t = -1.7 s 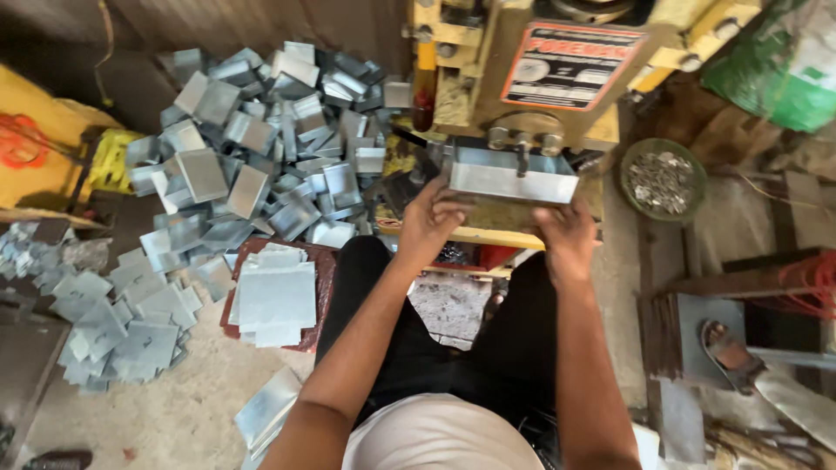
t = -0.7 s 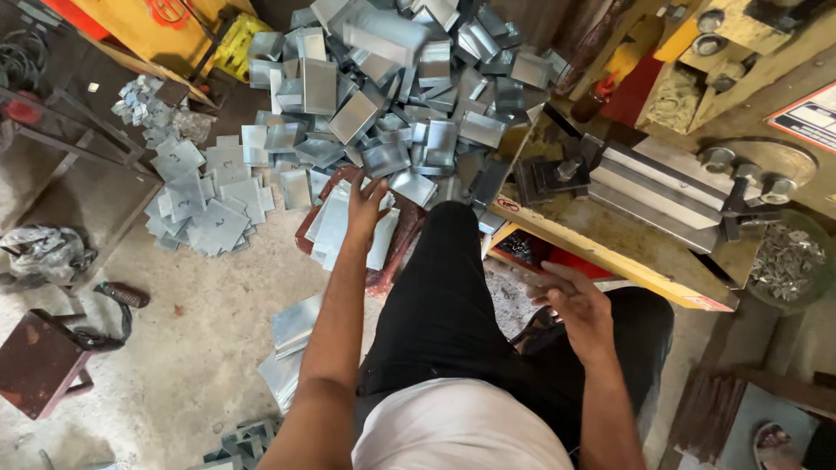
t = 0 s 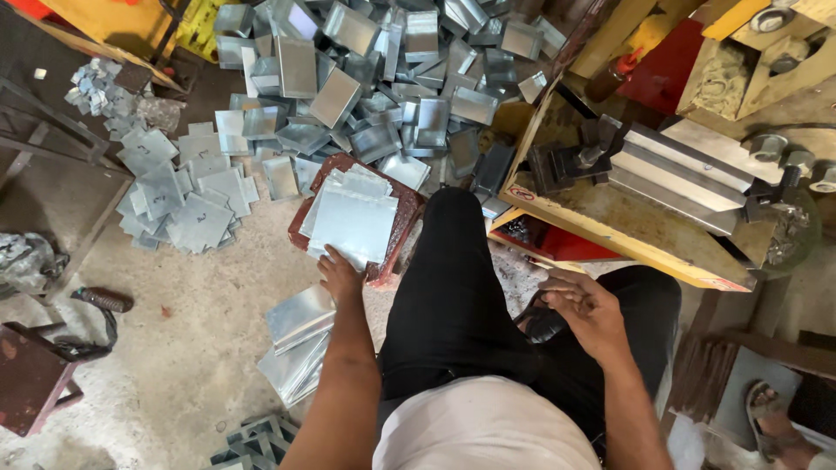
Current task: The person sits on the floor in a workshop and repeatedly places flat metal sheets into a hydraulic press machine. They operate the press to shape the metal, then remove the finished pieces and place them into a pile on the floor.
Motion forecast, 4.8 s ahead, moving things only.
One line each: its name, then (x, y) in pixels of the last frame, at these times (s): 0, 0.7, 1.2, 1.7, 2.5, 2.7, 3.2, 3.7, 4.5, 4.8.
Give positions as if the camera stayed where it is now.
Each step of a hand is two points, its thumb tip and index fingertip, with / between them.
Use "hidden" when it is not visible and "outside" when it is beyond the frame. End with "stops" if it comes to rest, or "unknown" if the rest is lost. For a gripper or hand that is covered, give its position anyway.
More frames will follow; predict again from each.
galvanized metal sheet: (353, 223) (328, 202) (494, 185) (490, 217) (640, 205) (641, 204) (644, 200) (646, 183) (628, 197) (619, 208)
left hand: (371, 269)/(322, 242) (311, 230)/(307, 218) (464, 250)/(457, 228) (474, 299)/(468, 267) (592, 219)/(592, 228) (595, 217)/(603, 217) (585, 198)/(602, 215) (588, 182)/(616, 200) (598, 196)/(610, 192) (615, 242)/(594, 200)
right hand: (553, 297)/(552, 275) (551, 288)/(547, 270) (622, 317)/(605, 261) (655, 332)/(606, 284) (707, 282)/(732, 253) (707, 274)/(732, 245) (773, 279)/(736, 241) (757, 214)/(729, 212) (751, 262)/(742, 248) (703, 265)/(685, 255)

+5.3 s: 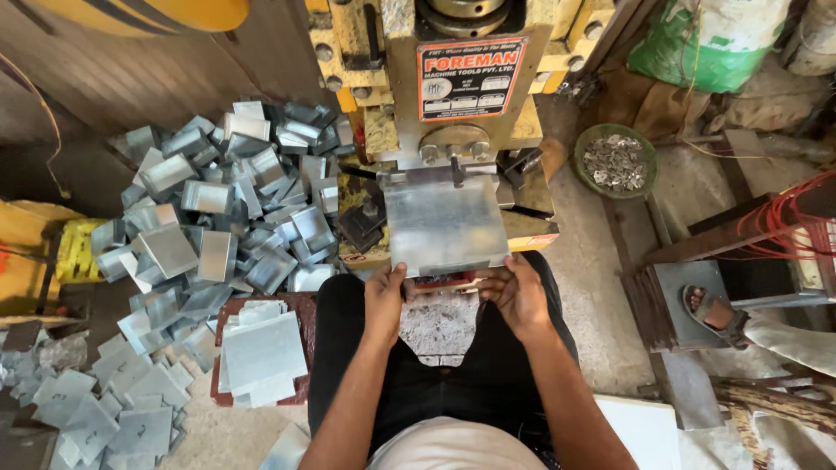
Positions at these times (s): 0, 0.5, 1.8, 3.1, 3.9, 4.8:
galvanized metal sheet: (445, 223) (455, 221) (463, 212) (456, 209) (457, 217) (457, 201)
left hand: (403, 263)/(409, 263) (406, 257)/(412, 244) (421, 254)/(421, 244) (460, 225)/(473, 239) (416, 260)/(405, 236) (422, 235)/(394, 238)
right hand: (510, 259)/(495, 257) (521, 245)/(515, 230) (485, 258)/(479, 250) (511, 258)/(488, 261) (484, 250)/(510, 227) (482, 234)/(504, 206)

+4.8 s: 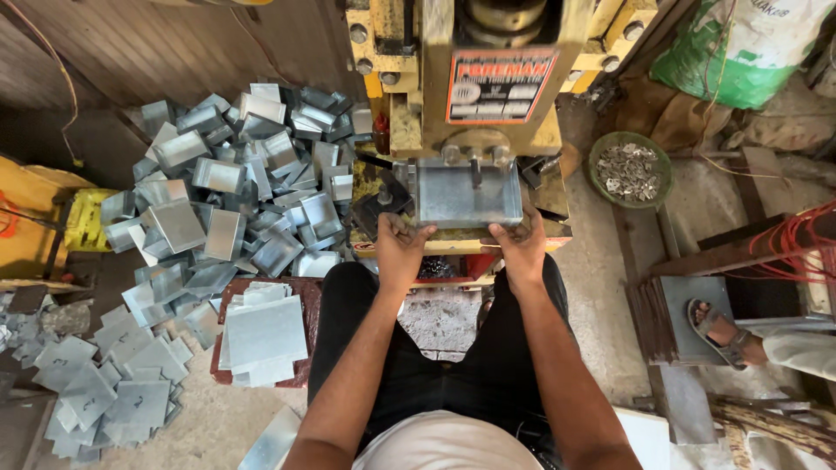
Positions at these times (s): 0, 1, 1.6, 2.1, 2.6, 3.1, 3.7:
galvanized metal sheet: (469, 193) (447, 271) (216, 200) (232, 206) stops
galvanized metal sheet: (266, 334) (266, 334) (266, 334) (256, 339) (233, 317) (370, 251) (470, 223)
left hand: (433, 225)/(405, 226) (392, 290)/(398, 297) (240, 327)/(227, 327) (258, 369)/(240, 398) (220, 346)/(213, 342) (352, 322)/(357, 309) (472, 304)/(465, 269)
right hand: (493, 227)/(517, 201) (496, 272)/(506, 251) (408, 323)/(393, 317) (456, 298)/(449, 292) (428, 302)/(422, 297) (462, 297)/(439, 295) (517, 249)/(509, 235)

